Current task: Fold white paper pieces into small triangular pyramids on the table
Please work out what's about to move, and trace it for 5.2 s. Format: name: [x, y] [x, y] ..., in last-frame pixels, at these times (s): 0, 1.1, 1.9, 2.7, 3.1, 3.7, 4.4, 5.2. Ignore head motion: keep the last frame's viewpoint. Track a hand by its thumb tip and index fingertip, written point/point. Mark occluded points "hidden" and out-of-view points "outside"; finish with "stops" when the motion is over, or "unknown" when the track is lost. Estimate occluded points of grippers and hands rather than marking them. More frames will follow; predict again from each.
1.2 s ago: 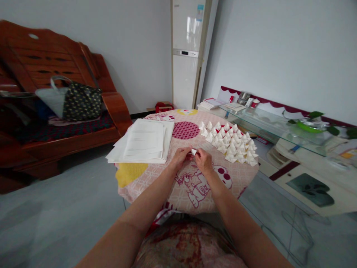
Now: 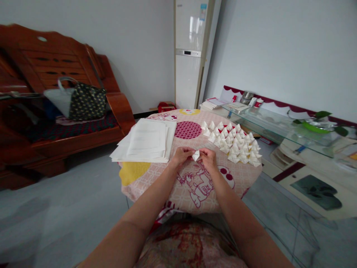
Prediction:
right hand: [198, 152]/[196, 153] [198, 151]/[199, 155] [194, 156]/[196, 162] [195, 154]/[198, 159] [195, 155]/[197, 161] [196, 156]/[198, 161] [192, 160]/[197, 165] [195, 155]/[198, 161]

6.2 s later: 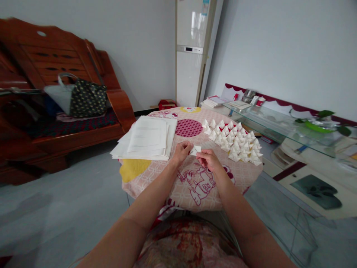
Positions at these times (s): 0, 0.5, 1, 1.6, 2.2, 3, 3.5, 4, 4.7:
small folded white paper: [196, 150] [196, 151] [195, 150] [195, 157] stops
left hand: [194, 144]/[190, 151] [198, 147]/[191, 153] [195, 145]/[190, 153] [191, 154]/[194, 150] [191, 161]/[192, 157] [189, 155]/[186, 158] stops

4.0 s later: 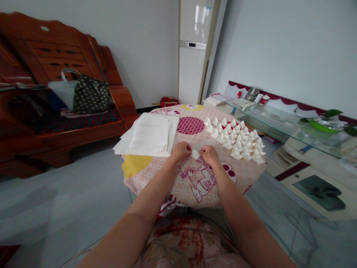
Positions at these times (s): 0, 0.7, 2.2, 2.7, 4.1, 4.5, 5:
left hand: [189, 153]/[190, 152] [191, 153]/[195, 150] [195, 151]/[195, 147] [196, 154]/[199, 148] [195, 150]/[197, 146] [196, 150]/[196, 149] [193, 157]/[195, 155]

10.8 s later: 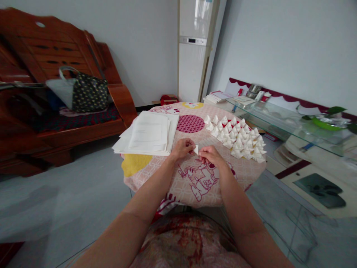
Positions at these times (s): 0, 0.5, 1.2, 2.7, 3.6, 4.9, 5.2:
small folded white paper: [196, 150] [196, 149] [198, 150] [200, 149] [201, 148] [200, 143] [197, 144]
left hand: [196, 147]/[193, 147] [197, 146]/[193, 146] [196, 148]/[194, 152] [199, 151]/[196, 154] [197, 150]/[194, 152] [200, 142]/[195, 149] [197, 141]/[194, 145]
right hand: [198, 154]/[201, 159] [198, 153]/[200, 157] [200, 150]/[201, 153] [203, 148]/[202, 150] [202, 149]/[202, 149] [200, 145]/[204, 153] [197, 147]/[198, 151]

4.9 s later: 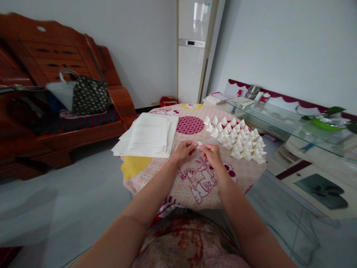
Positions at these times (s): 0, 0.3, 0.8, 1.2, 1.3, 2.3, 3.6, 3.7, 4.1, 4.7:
small folded white paper: [199, 144] [197, 146] [195, 151] [195, 152] [195, 152] [198, 153] [195, 153] [195, 153] [196, 153] [194, 150]
left hand: [200, 144]/[195, 150] [197, 142]/[193, 146] [193, 148]/[194, 146] [190, 150]/[193, 146] [190, 152]/[193, 148] [196, 151]/[197, 151] [193, 149]/[192, 150] stops
right hand: [200, 146]/[203, 155] [196, 148]/[198, 152] [200, 148]/[197, 148] [196, 152]/[197, 153] [196, 154]/[196, 155] [200, 151]/[197, 151] [197, 152]/[196, 155] stops

